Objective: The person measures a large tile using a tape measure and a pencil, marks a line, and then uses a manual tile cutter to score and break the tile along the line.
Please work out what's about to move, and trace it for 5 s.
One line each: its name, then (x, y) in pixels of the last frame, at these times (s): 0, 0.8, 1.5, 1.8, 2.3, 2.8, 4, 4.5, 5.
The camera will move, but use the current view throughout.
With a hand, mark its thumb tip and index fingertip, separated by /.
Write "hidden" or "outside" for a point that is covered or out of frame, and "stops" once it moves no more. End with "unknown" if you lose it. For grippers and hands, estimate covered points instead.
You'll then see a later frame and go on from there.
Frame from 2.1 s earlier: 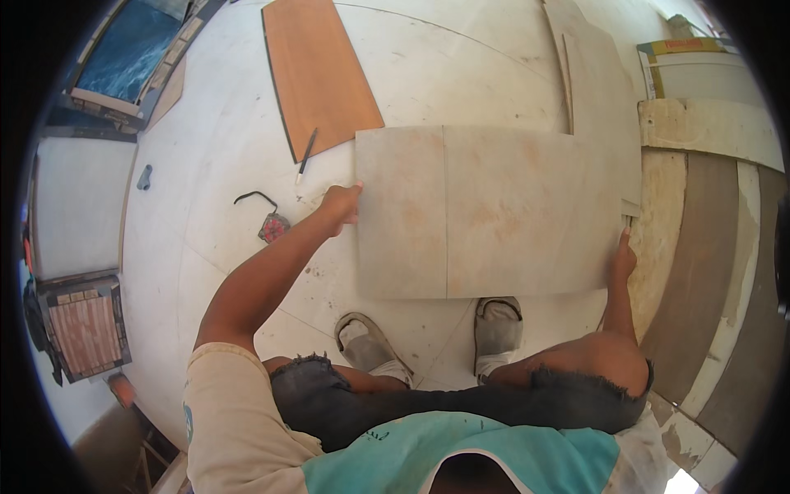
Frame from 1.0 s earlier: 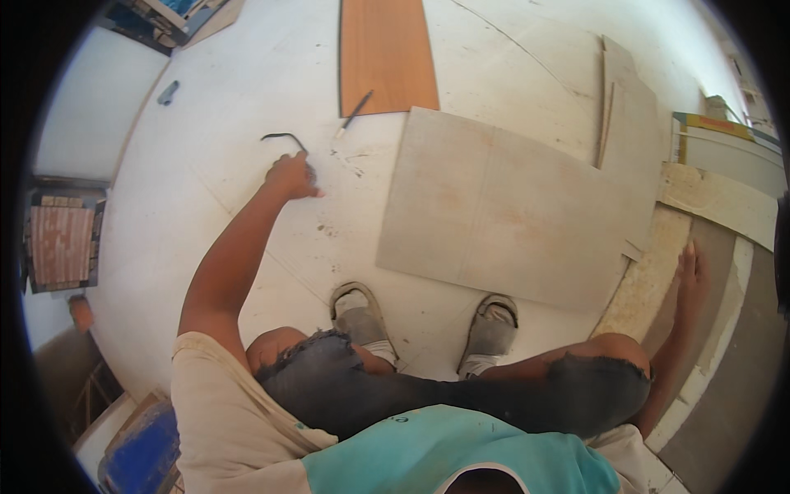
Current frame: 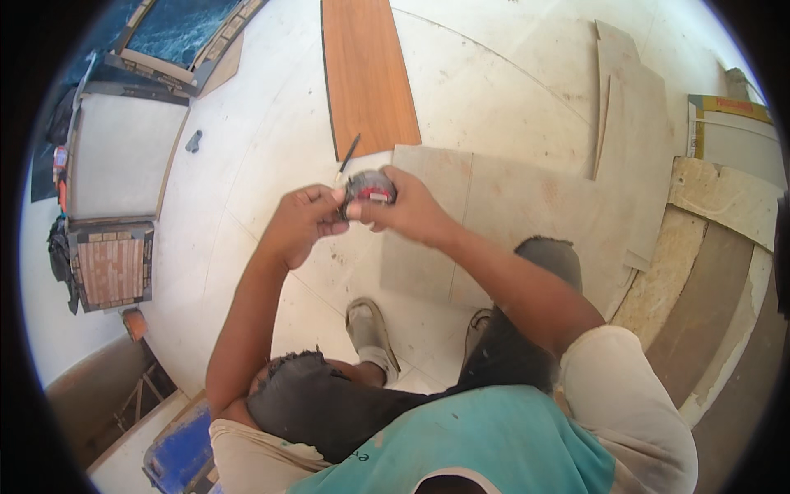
red and black tape measure: (369, 190) (431, 184) (503, 173) (513, 168) (533, 172) (531, 172) (539, 182) stops
black pencil with white end: (348, 156) (348, 156) (348, 156) (348, 156) (352, 150) (389, 161) (440, 170) (448, 168) (454, 155)
left hand: (339, 191)/(345, 200) (412, 181)/(409, 185) (404, 150)/(400, 151) (397, 149)/(393, 148) (357, 158)/(350, 157) (394, 149)/(395, 145) (438, 184)/(434, 177) (446, 186)/(444, 182) (445, 192)/(442, 182)
right hand: (354, 205)/(363, 190) (426, 196)/(431, 185) (502, 191)/(502, 164) (511, 186)/(511, 158) (534, 192)/(534, 164) (536, 197)/(534, 165) (547, 202)/(544, 170) (456, 179)/(463, 182) (467, 151)/(469, 162)

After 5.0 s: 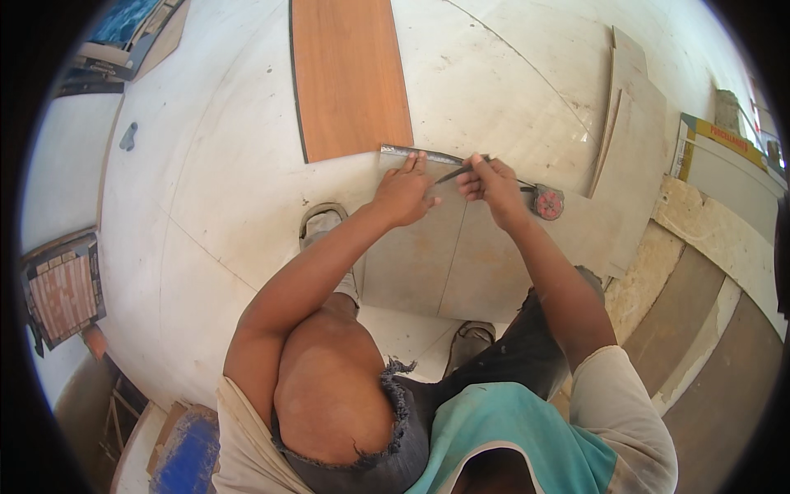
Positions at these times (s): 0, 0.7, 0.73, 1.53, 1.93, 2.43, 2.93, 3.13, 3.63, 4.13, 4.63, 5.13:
red and black tape measure: (547, 203) (547, 203) (547, 203) (547, 202) (547, 202) (547, 203) (547, 203) (547, 203) (549, 203) (533, 203) (499, 229) (533, 302)
black pencil with white end: (459, 170) (489, 166) (489, 166) (484, 168) (484, 169) (481, 169) (481, 170) (481, 170) (486, 168) (541, 190) (501, 223) (535, 300)
right hand: (468, 160)/(465, 169) (465, 161)/(467, 165) (466, 160)/(468, 164) (461, 162)/(462, 166) (460, 163)/(461, 166) (460, 165)/(461, 168) (460, 167)/(461, 168) (460, 168)/(461, 169) (465, 163)/(465, 163) (526, 208)/(534, 179) (493, 256)/(488, 224) (523, 320)/(525, 292)

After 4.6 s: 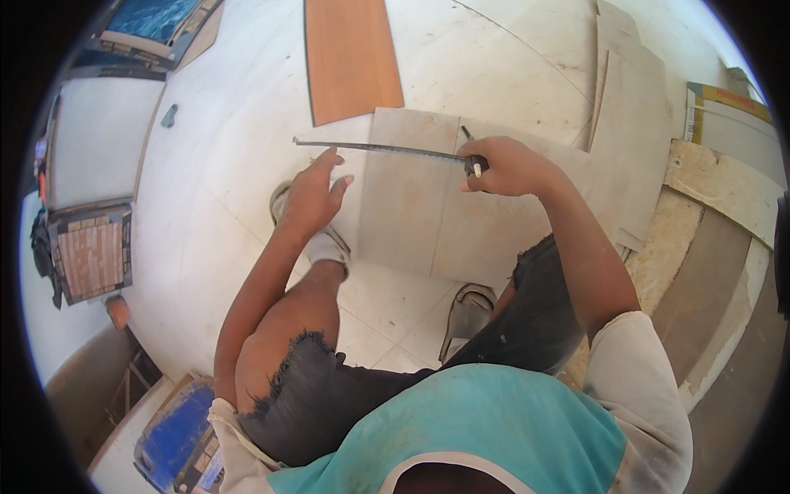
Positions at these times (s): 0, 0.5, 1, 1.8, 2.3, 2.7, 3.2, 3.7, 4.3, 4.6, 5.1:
red and black tape measure: (476, 164) (518, 244) (482, 281) (495, 296) (494, 296) (493, 297) (499, 298) (514, 303) (507, 302) stops
black pencil with white end: (473, 153) (524, 237) (494, 277) (507, 297) (521, 282) (520, 283) (521, 282) (457, 283) (438, 288) (434, 288) (428, 289)
left hand: (346, 176)/(337, 168) (337, 210)/(331, 197) (358, 251)/(355, 246) (371, 253)/(364, 247) (425, 304)/(432, 291) (454, 309)/(466, 289) stops
right hand: (471, 189)/(468, 163) (511, 263)/(514, 234) (481, 298)/(489, 281) (495, 309)/(507, 285) (509, 308)/(517, 290) (517, 308)/(513, 288) (517, 307)/(514, 289) (445, 279)/(451, 272) (431, 284)/(432, 279) (427, 285)/(429, 279) (421, 287)/(424, 281)

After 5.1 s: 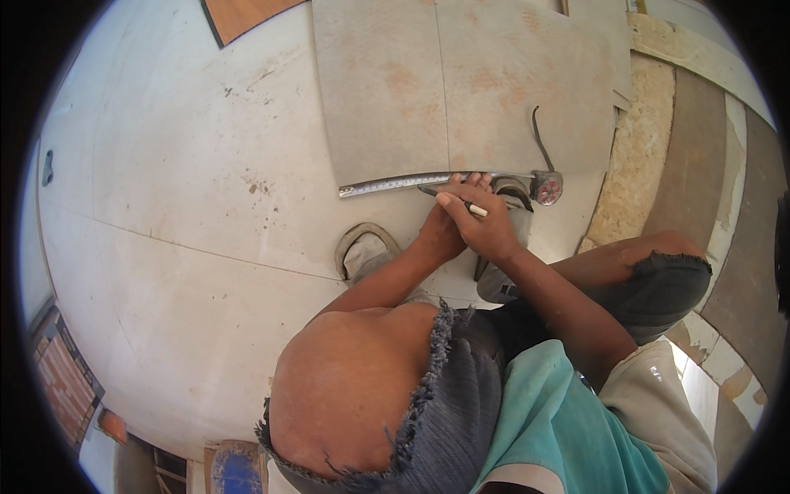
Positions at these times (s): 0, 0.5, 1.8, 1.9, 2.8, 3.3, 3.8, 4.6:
red and black tape measure: (547, 188) (547, 186) (496, 198) (478, 203) (178, 197) stops
black pencil with white end: (454, 201) (453, 206) (512, 164) (495, 169) (416, 1) outside outside (474, 172)
orange-brown wooden board: (247, 16) (247, 16) (247, 16) (247, 16) (247, 16) outside hidden (312, 16)
left hand: (474, 220)/(488, 192) (474, 215)/(488, 188) (459, 230)/(457, 222) (446, 213)/(451, 204) (236, 75)/(210, 82) (244, 35)/(224, 52) (174, 13)/(184, 17) (264, 182)/(258, 171)
right hand: (446, 201)/(443, 193) (446, 207)/(442, 196) (485, 217)/(499, 193) (468, 221)/(481, 197) (392, 8)/outside outside outside (463, 166)/(464, 161)

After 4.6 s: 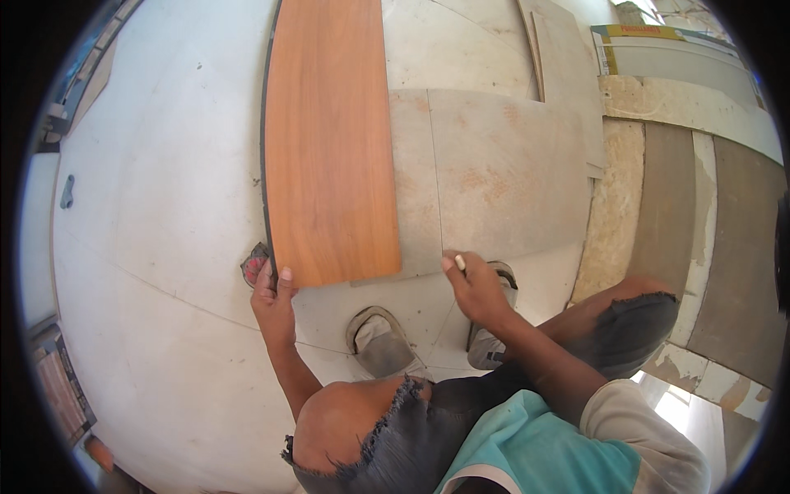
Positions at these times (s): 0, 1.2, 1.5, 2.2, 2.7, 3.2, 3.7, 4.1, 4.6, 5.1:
black pencil with white end: (460, 263) (426, 248) (417, 244) (439, 264) (430, 290) stops
orange-brown wooden board: (328, 130) (345, 161) (342, 164) (334, 182) (340, 188) (341, 158) (346, 158) (342, 157) (344, 181) (345, 183)
left hand: (286, 268)/(278, 256) (304, 217)/(269, 218) (309, 226)/(286, 220) (308, 248)/(283, 241) stops
right hand: (451, 259)/(452, 253) (415, 250)/(421, 254) (407, 253)/(419, 254) (429, 276)/(435, 276) (408, 288)/(412, 293) stops

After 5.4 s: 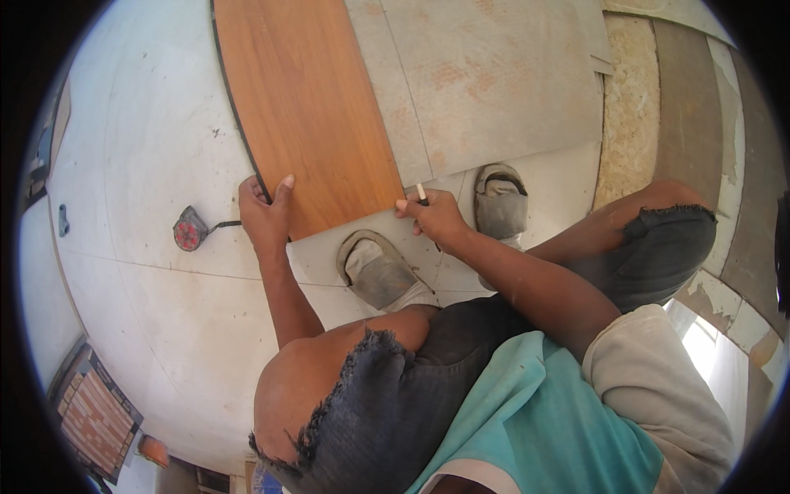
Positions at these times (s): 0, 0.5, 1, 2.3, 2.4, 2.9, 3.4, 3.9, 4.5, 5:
black pencil with white end: (425, 204) (425, 204) (422, 203) (424, 203) (425, 203) (426, 203) (452, 159) outside outside (414, 107)
orange-brown wooden board: (302, 104) (299, 88) (296, 85) (298, 95) (301, 101) (300, 101) (299, 77) (298, 70) (298, 74) (307, 98)
right hand: (400, 203)/(402, 207) (400, 205)/(402, 209) (400, 204)/(402, 208) (399, 204)/(402, 207) (399, 203)/(402, 207) (400, 202)/(403, 207) (428, 132)/(426, 156) outside outside/(370, 4) (409, 99)/(408, 112)

